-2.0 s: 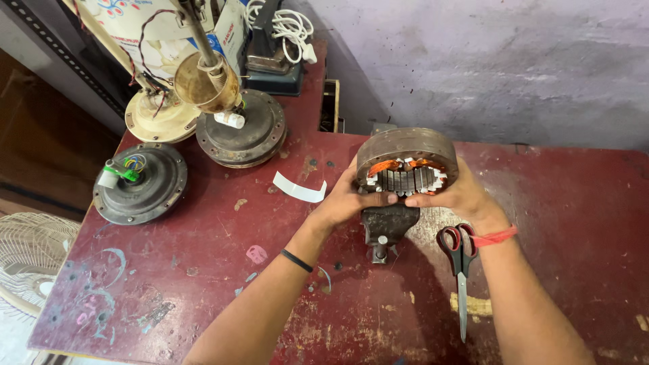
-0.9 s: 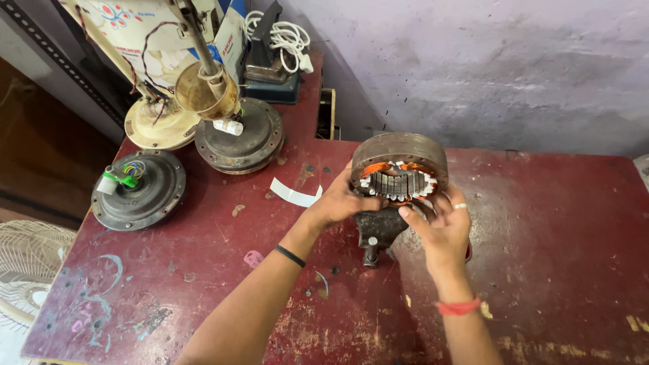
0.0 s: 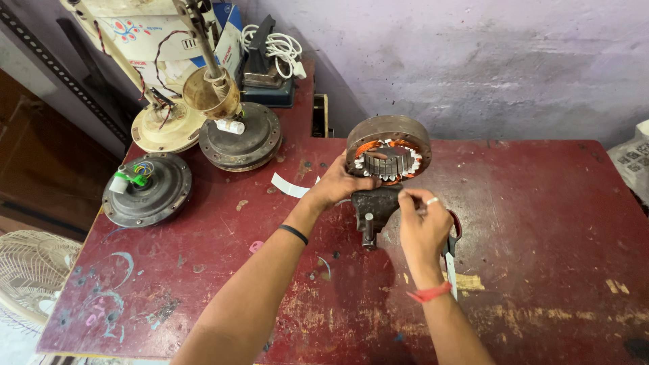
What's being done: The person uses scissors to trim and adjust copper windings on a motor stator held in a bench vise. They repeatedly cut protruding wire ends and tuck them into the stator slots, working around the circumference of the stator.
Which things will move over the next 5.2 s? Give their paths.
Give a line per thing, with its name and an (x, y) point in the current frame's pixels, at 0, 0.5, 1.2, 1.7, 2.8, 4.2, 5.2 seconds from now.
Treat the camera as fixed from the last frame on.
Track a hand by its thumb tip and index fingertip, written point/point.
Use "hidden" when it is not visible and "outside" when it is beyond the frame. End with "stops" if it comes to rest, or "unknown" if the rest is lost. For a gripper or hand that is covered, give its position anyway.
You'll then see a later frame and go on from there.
red and black scissors: (451, 251) (451, 251) (451, 251) (451, 251) (451, 251) (426, 87) (400, 90)
left hand: (378, 185)/(381, 159) (379, 190)/(380, 158) (379, 186)/(377, 149) (385, 190)/(379, 147) (381, 190)/(377, 148) (389, 185)/(377, 136) (392, 185)/(377, 135)
right hand: (404, 196)/(405, 192) (410, 298)/(406, 296) (397, 178)/(439, 139) (396, 190)/(395, 153) (396, 188)/(401, 154) (412, 121)/(416, 107) (400, 123)/(396, 115)

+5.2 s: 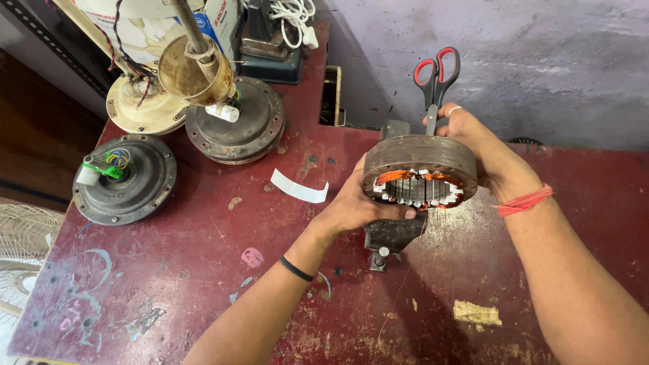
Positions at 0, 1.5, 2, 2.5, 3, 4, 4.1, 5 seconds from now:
red and black scissors: (435, 96) (532, 306) (512, 280) (473, 333) (450, 325) (423, 305) (426, 306) (406, 329)
left hand: (411, 217)/(398, 148) (407, 216)/(397, 159) (405, 218)/(398, 160) (406, 218)/(400, 166) (405, 216)/(397, 164) (407, 220)/(404, 175) (408, 220)/(403, 176) (420, 218)/(408, 170)
right hand: (427, 133)/(423, 120) (442, 252)/(449, 242) (432, 235)/(445, 231) (431, 247)/(442, 252) (418, 238)/(428, 246) (416, 239)/(425, 235) (418, 235)/(426, 235) (422, 277)/(421, 265)

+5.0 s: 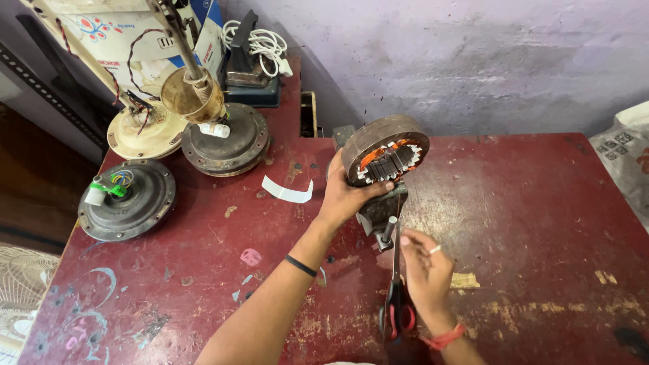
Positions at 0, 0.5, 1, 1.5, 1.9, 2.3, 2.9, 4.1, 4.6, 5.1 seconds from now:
red and black scissors: (396, 288) (421, 306) (410, 324) (422, 235) (434, 239) (446, 219) (438, 231) (443, 224) (452, 217) (457, 208)
left hand: (392, 187)/(377, 150) (378, 194)/(354, 147) (380, 188)/(368, 156) (377, 187)/(365, 154) (379, 188)/(368, 155) (379, 188)/(368, 154) (378, 186)/(368, 153) (378, 188)/(368, 154) (379, 189)/(368, 153) (377, 181)/(368, 153)
right hand: (403, 244)/(402, 235) (451, 257)/(443, 260) (408, 321)/(405, 304) (403, 221)/(394, 195) (414, 219)/(398, 196) (424, 204)/(401, 194) (415, 211)/(398, 192) (415, 203)/(399, 192) (418, 203)/(400, 192) (421, 196)/(400, 187)

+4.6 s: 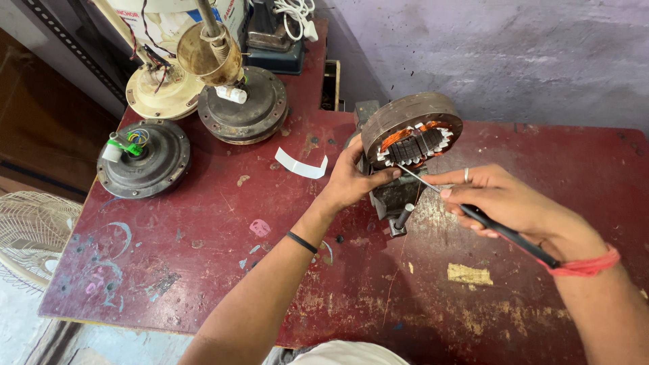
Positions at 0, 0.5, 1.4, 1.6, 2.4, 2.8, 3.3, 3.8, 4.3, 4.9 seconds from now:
red and black scissors: (477, 214) (484, 205) (472, 229) (474, 225) (485, 209) (463, 226) (432, 230) (444, 229) stops
right hand: (441, 195)/(422, 181) (445, 189)/(423, 176) (432, 206)/(405, 180) (450, 206)/(424, 188) (476, 205)/(464, 201) (436, 211)/(425, 180) (414, 209)/(409, 179) (414, 208)/(403, 183) (420, 206)/(408, 183) (421, 216)/(411, 184)

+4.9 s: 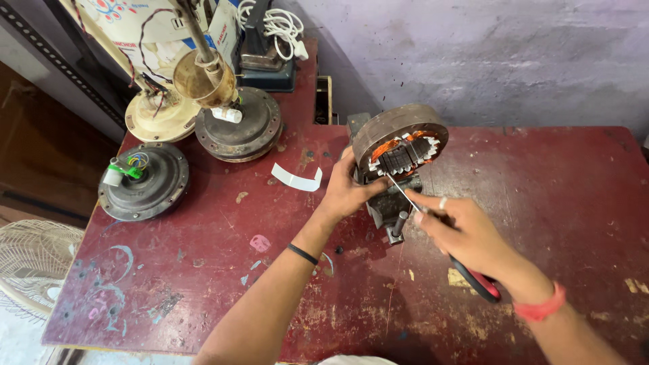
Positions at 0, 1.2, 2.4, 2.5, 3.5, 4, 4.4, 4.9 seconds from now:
red and black scissors: (442, 235) (395, 257) (457, 123) (456, 122) (457, 118) (462, 108) (460, 93) (458, 115)
small dark metal bench vise: (391, 203) (364, 203) (349, 187) stops
left hand: (389, 183)/(379, 146) (368, 177)/(368, 146) (365, 169)/(362, 146) (365, 169)/(364, 146) (365, 167)/(361, 146) (367, 171)/(361, 149) (367, 170)/(362, 150) (370, 174)/(371, 153)
right hand: (415, 221)/(404, 191) (398, 203)/(388, 226) (415, 150)/(408, 138) (413, 149)/(406, 138) (412, 148)/(407, 136) (433, 145)/(434, 138) (416, 148)/(427, 138) (414, 154)/(413, 141)

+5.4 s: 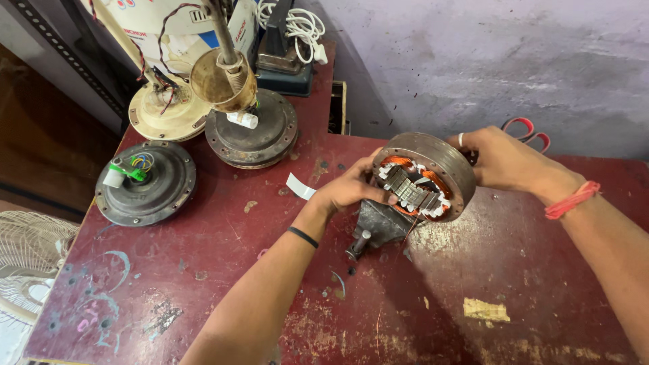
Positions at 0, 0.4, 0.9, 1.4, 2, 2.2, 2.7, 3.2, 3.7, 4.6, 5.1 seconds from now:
red and black scissors: (504, 142) (495, 127) (522, 143) (511, 96) (506, 102) (507, 115) (516, 76) (453, 78) (467, 75) (508, 283) (502, 320)
small dark metal bench vise: (383, 223) (383, 223) (384, 232) (390, 233) (385, 232) (388, 232) (400, 238) (397, 236) (397, 238) (399, 246) (412, 250)
left hand: (391, 203)/(406, 161) (394, 206)/(406, 178) (399, 216)/(401, 160) (409, 223)/(409, 162) (409, 224)/(411, 164) (414, 222)/(411, 161) (425, 230)/(409, 176) (426, 229)/(410, 175) (425, 229)/(410, 178) (418, 221)/(394, 161) (419, 221)/(391, 165)
right hand: (450, 176)/(438, 151) (450, 173)/(438, 152) (472, 176)/(469, 172) (458, 159)/(454, 158) (452, 167)/(443, 163) (458, 172)/(449, 169) (462, 151)/(454, 149) (428, 148)/(440, 140) (431, 143)/(450, 135) (486, 235)/(489, 235) (446, 243)/(469, 188)

